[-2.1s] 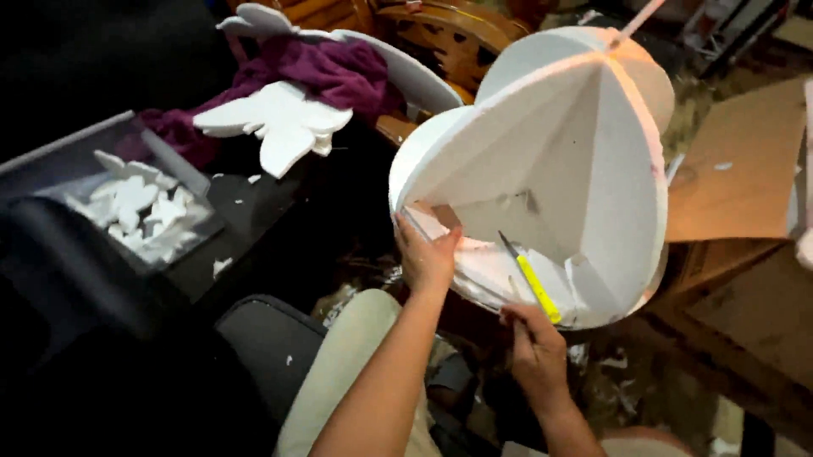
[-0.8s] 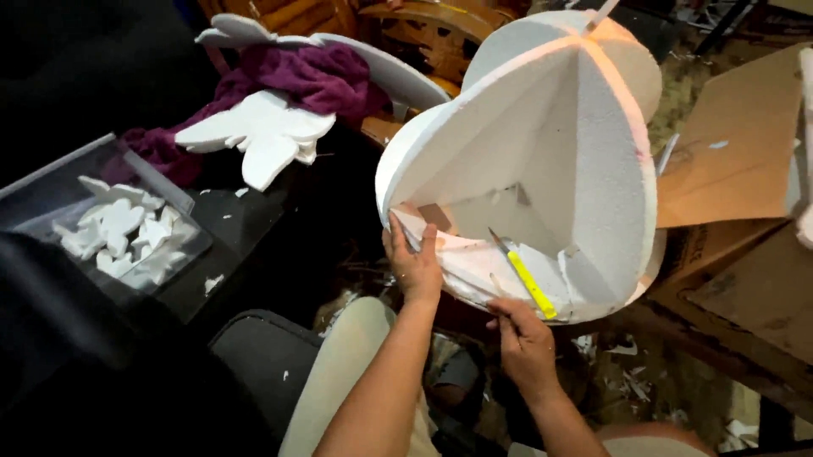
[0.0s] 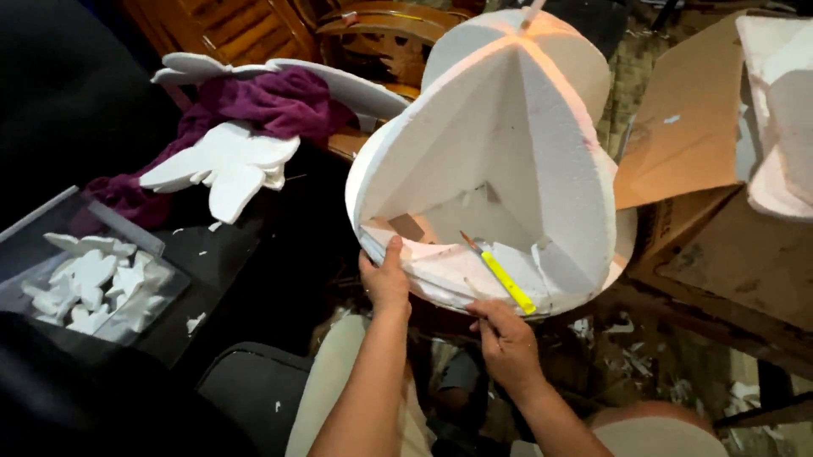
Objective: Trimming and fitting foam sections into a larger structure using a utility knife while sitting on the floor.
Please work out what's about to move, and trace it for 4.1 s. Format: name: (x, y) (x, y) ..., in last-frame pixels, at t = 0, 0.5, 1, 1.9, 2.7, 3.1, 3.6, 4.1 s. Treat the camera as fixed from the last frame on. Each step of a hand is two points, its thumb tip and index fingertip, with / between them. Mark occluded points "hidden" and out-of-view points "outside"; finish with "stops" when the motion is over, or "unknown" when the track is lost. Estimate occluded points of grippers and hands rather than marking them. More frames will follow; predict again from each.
yellow utility knife: (500, 274) (500, 274) (500, 274) (494, 268) (501, 264) (508, 264) (513, 271) (517, 278)
thin white glue stick: (471, 288) (502, 270) (534, 252) (536, 256) hidden hidden hidden (538, 244)
left hand: (396, 237)/(370, 242) (398, 241)/(371, 245) (390, 236)/(374, 244) (385, 225)/(363, 229) (466, 196)/(466, 200) (489, 201)/(488, 208) (482, 201)/(487, 201) (489, 204)/(483, 205)
right hand: (483, 321)/(466, 309) (508, 309)/(490, 297) (509, 290)/(516, 267) (501, 289)/(504, 278) (502, 298)/(514, 303) (500, 299)/(511, 302) (515, 287)/(521, 290) (523, 272)/(523, 261)

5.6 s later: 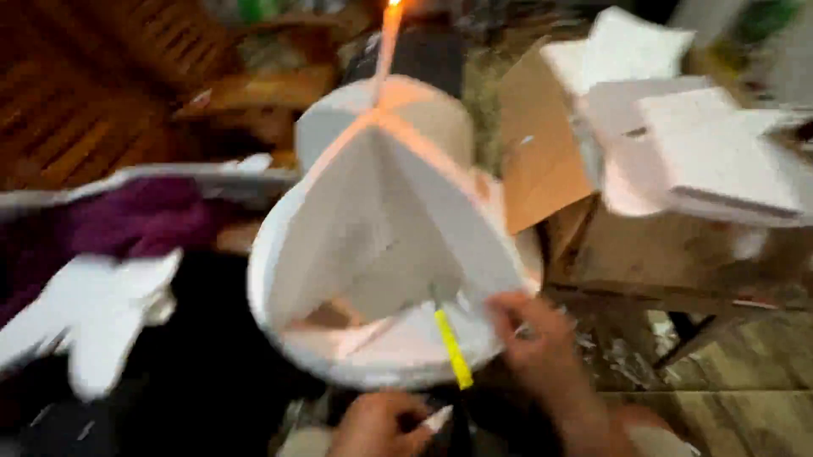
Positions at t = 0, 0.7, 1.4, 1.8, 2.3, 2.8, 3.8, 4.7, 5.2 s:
yellow utility knife: (448, 339) (448, 339) (448, 339) (448, 339) (448, 339) (448, 339) hidden (444, 318) (464, 312)
rectangular white foam panel: (714, 150) (714, 150) (714, 150) (714, 150) (714, 150) (739, 152) (444, 347) (365, 448) (428, 415)
thin white glue stick: hidden (599, 246) (558, 257) (548, 259) (536, 262) (527, 264) (561, 259) (467, 307) hidden
small white foam scrap: (437, 419) (589, 379) hidden hidden hidden hidden hidden hidden hidden
left hand: (435, 427)/(432, 430) (586, 392)/(574, 392) (432, 342)/(427, 334) (415, 290)/(410, 287) (794, 217)/(718, 147) (708, 229)/(728, 185) (352, 326)/(361, 326) (306, 411)/(305, 399) (358, 372)/(358, 375)
right hand: (495, 316)/(489, 307) (608, 279)/(593, 267) (551, 292)/(550, 277) (559, 289)/(549, 277) (552, 296)/(538, 279) (540, 298)/(530, 278) (563, 292)/(551, 279) (438, 355)/(442, 337) (485, 338)/(472, 327)

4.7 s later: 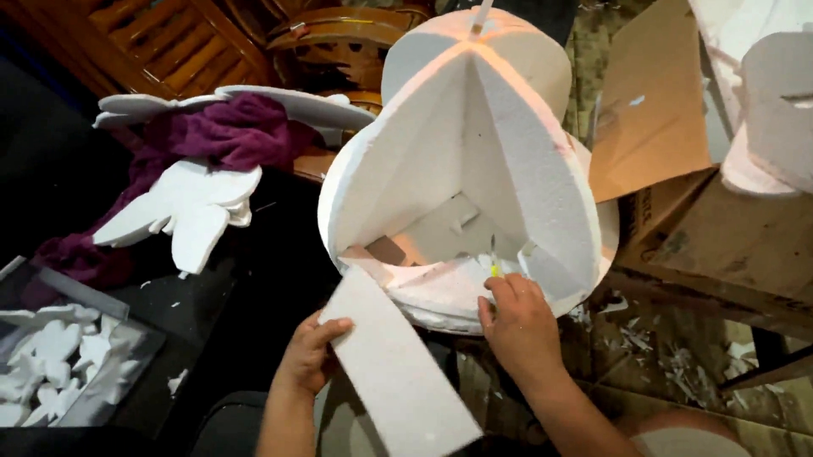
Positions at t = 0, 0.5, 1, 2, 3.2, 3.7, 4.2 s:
yellow utility knife: (495, 269) (519, 266) (566, 261) (513, 232) (559, 293) (548, 298) (548, 292)
rectangular white foam panel: (396, 368) (461, 354) (464, 301) (466, 309) (463, 287) (457, 283) (453, 272)
left hand: (351, 323)/(351, 314) (402, 300)/(402, 304) (406, 280)/(403, 291) (407, 285)/(403, 294) (410, 288)/(408, 301) (401, 285)/(397, 300) (380, 287)/(378, 288)
right hand: (482, 302)/(489, 287) (534, 296)/(523, 283) (577, 286)/(572, 265) (527, 232)/(522, 233) (537, 305)/(555, 329) (526, 307)/(544, 328) (532, 306)/(553, 296)

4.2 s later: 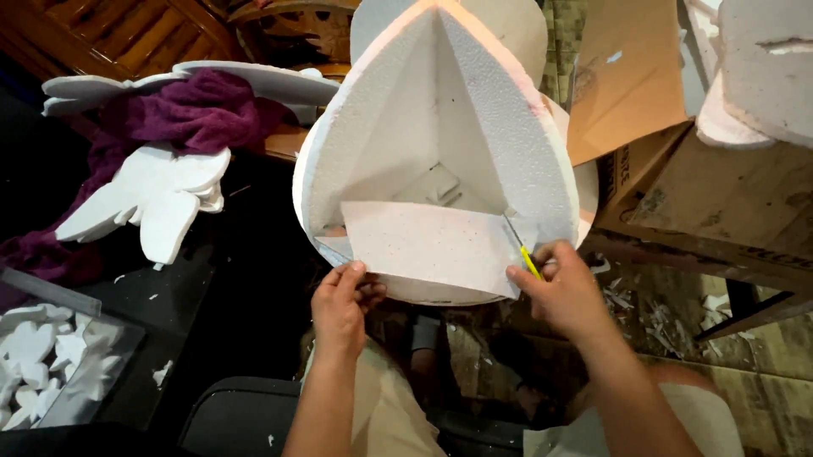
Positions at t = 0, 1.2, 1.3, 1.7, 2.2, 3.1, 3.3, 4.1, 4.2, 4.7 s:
yellow utility knife: (527, 259) (539, 269) (534, 276) (536, 284) (518, 301) (550, 265) stops
rectangular white foam panel: (432, 245) (441, 260) (432, 247) (445, 242) (451, 249) stops
left hand: (360, 265)/(358, 266) (389, 253)/(370, 240) (390, 262)/(382, 265) (403, 262)/(406, 282) (404, 253)/(406, 274) (397, 259)/(396, 276) (353, 275)/(344, 261) (366, 272)/(359, 265) (364, 270)/(359, 264) (358, 268)/(352, 263)
right hand: (513, 273)/(533, 262) (501, 260)/(502, 273) (498, 262)/(495, 273) (509, 266)/(507, 279) (495, 290)/(486, 306) (527, 284)/(539, 254) stops

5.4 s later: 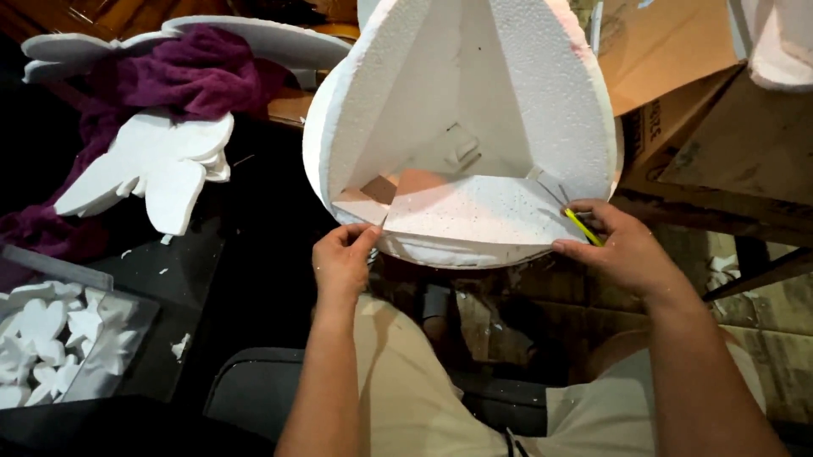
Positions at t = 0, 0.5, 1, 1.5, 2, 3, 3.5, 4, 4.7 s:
yellow utility knife: (578, 223) (586, 223) (598, 216) (622, 210) (559, 221) (393, 265) (380, 270) (378, 264) (389, 241)
rectangular white foam panel: (473, 209) (479, 211) (484, 206) (497, 162) (491, 175) stops
left hand: (377, 227)/(375, 233) (364, 216)/(346, 216) (370, 220)/(346, 219) (353, 208)/(337, 207) (359, 204)/(325, 205) (376, 197)/(339, 212) stops
right hand: (557, 246)/(563, 212) (563, 245)/(567, 214) (571, 240)/(578, 214) (585, 204)/(592, 205) (532, 222)/(565, 218) (383, 255)/(380, 255) (372, 255)/(369, 274) (371, 258)/(366, 279) (387, 248)/(381, 261)

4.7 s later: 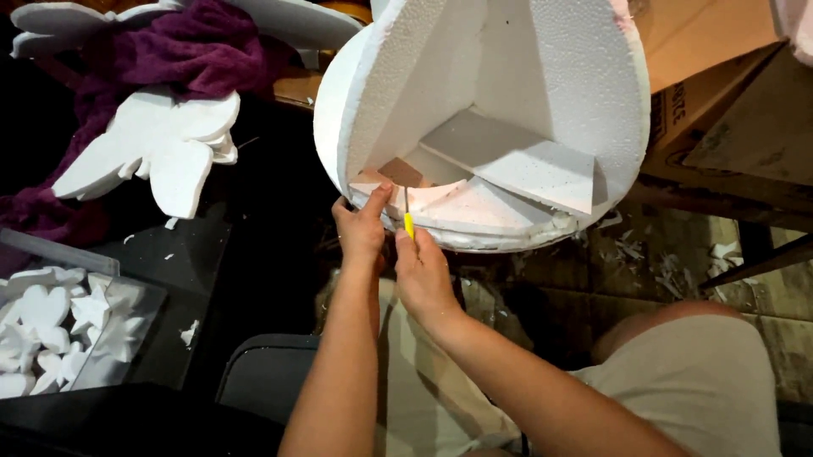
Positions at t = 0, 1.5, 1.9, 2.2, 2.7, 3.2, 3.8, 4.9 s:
yellow utility knife: (408, 225) (398, 215) (398, 225) (400, 222) (398, 223) (398, 227) (399, 227) (522, 164)
left hand: (399, 178)/(353, 194) (395, 177)/(350, 195) (393, 178)/(348, 195) (394, 178)/(351, 195) (397, 177)/(353, 194) (393, 180)/(353, 193) (391, 180)/(353, 194) (396, 201)/(368, 174)
right hand: (406, 232)/(399, 246) (400, 226)/(386, 232) (401, 235)/(385, 241) (401, 232)/(384, 238) (402, 232)/(381, 236) (402, 236)/(383, 242) (402, 235)/(384, 242) (514, 187)/(518, 174)

